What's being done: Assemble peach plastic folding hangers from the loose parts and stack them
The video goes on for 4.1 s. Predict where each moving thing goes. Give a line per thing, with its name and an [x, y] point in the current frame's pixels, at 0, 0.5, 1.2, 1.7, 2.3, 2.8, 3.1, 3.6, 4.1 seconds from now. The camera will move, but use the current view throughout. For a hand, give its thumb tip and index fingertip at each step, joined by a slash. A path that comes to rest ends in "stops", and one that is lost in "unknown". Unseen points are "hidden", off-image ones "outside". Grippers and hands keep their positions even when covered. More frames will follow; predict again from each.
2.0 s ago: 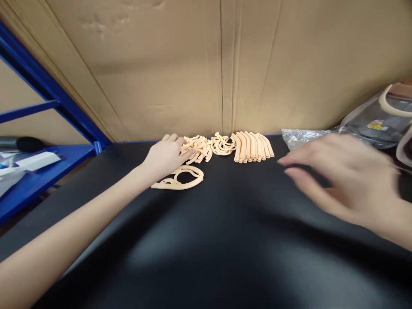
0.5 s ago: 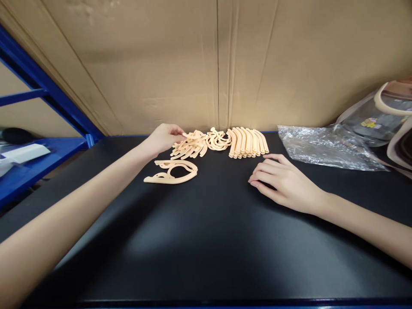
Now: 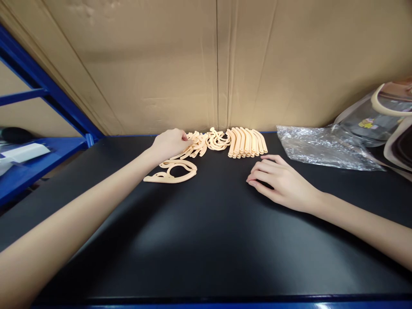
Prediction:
peach flat hanger end piece with notch: hidden hidden hidden hidden [223, 165] [222, 185] [225, 190] [223, 184] [222, 189]
right hand: [253, 182]/[250, 185] [252, 181]/[249, 184] [255, 174]/[253, 179] [254, 174]/[253, 179] [255, 174]/[253, 179] [252, 186]/[245, 183] [251, 189]/[240, 183] [251, 195]/[237, 184] [249, 196]/[237, 182]

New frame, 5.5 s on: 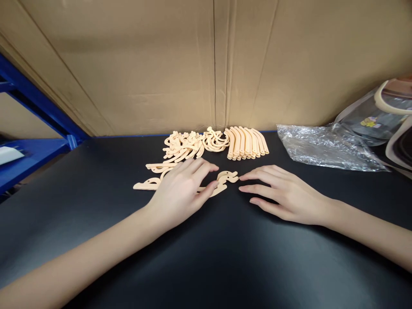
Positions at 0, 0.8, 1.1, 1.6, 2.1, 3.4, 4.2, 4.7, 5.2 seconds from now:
peach flat hanger end piece with notch: [220, 177] [220, 177] [220, 177] [220, 177] [220, 177] [220, 177] [220, 177] [221, 180] [231, 188]
peach flat hanger end piece with notch: [220, 186] [220, 186] [220, 186] [220, 186] [220, 186] [220, 186] [220, 186] [222, 187] [235, 200]
peach hanger hook: hidden hidden hidden [243, 221] [225, 232] [220, 216] [220, 216] [221, 219] [226, 240]
peach curved grooved hanger arm: hidden hidden hidden hidden hidden [267, 145] [276, 150] [283, 150] [245, 149]
peach curved grooved hanger arm: hidden hidden hidden hidden hidden [271, 143] [280, 148] [285, 144] [244, 170]
left hand: [217, 181]/[216, 173] [222, 136]/[218, 138] [224, 131]/[218, 136] [236, 220]/[228, 221] [221, 236]/[230, 237] [211, 214]/[224, 212] [216, 209]/[226, 191] [221, 217]/[232, 194] [226, 239]/[239, 215]
right hand: [255, 201]/[240, 191] [255, 198]/[243, 192] [255, 198]/[244, 192] [257, 189]/[247, 186] [255, 190]/[246, 187] [269, 158]/[270, 155] [280, 157]/[283, 151] [294, 147]/[294, 148] [274, 166]/[261, 149]

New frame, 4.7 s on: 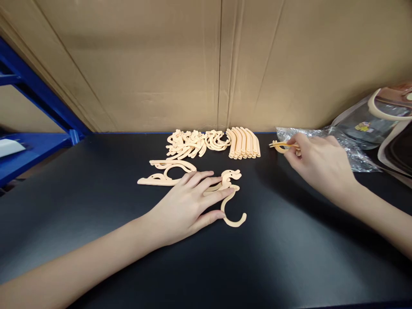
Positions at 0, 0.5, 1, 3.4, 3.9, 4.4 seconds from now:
peach flat hanger end piece with notch: [224, 177] [233, 184] [237, 196] stops
peach flat hanger end piece with notch: [225, 184] [236, 195] [239, 207] [239, 211] stops
peach hanger hook: [223, 214] [228, 233] stops
peach curved grooved hanger arm: [283, 150] [248, 147] [234, 176] [237, 179] stops
peach curved grooved hanger arm: [285, 144] [246, 167] [237, 170] [236, 173] stops
left hand: [223, 212]/[234, 190] [228, 231]/[241, 210] [224, 222]/[235, 217] [220, 201]/[221, 180] stops
right hand: [293, 147]/[293, 148] [274, 164]/[263, 147] [260, 173]/[251, 167] unknown

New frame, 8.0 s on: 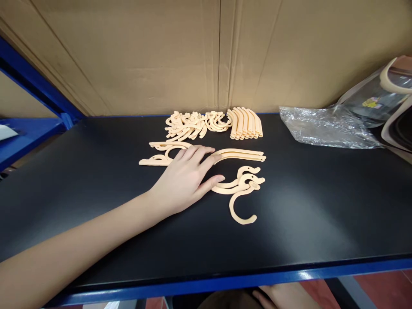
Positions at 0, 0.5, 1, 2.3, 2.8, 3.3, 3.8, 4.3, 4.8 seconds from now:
peach hanger hook: [232, 206] [232, 206] [232, 206] [232, 206] [232, 206] [232, 206] [231, 206] [232, 210] [288, 125]
left hand: [222, 177]/[220, 159] [222, 177]/[221, 159] [221, 177]/[221, 159] [222, 177]/[221, 158] [222, 177]/[221, 158] [223, 176]/[224, 164] [229, 193]/[235, 184] [228, 191]/[229, 188] [222, 181]/[225, 177]

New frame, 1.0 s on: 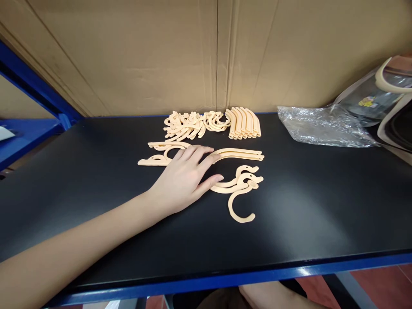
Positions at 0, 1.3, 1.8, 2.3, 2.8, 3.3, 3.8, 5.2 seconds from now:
peach hanger hook: [230, 204] [230, 204] [230, 204] [230, 204] [229, 205] [231, 209] [285, 124] [278, 135]
peach curved grooved hanger arm: [238, 155] [238, 155] [238, 155] [238, 155] [238, 155] [238, 155] [238, 155] [200, 153]
left hand: [220, 177]/[219, 159] [221, 177]/[220, 158] [221, 177]/[220, 158] [221, 176]/[222, 163] [228, 192]/[233, 184] [227, 190]/[228, 187] [220, 180]/[223, 177] [180, 118]/[190, 128]
right hand: [222, 287]/[216, 273] [220, 293]/[220, 284] [238, 294]/[232, 275] [297, 194]/[273, 179] [262, 183]/[250, 178] [257, 201]/[252, 198] [276, 149]/[280, 159] [263, 158]/[260, 157]

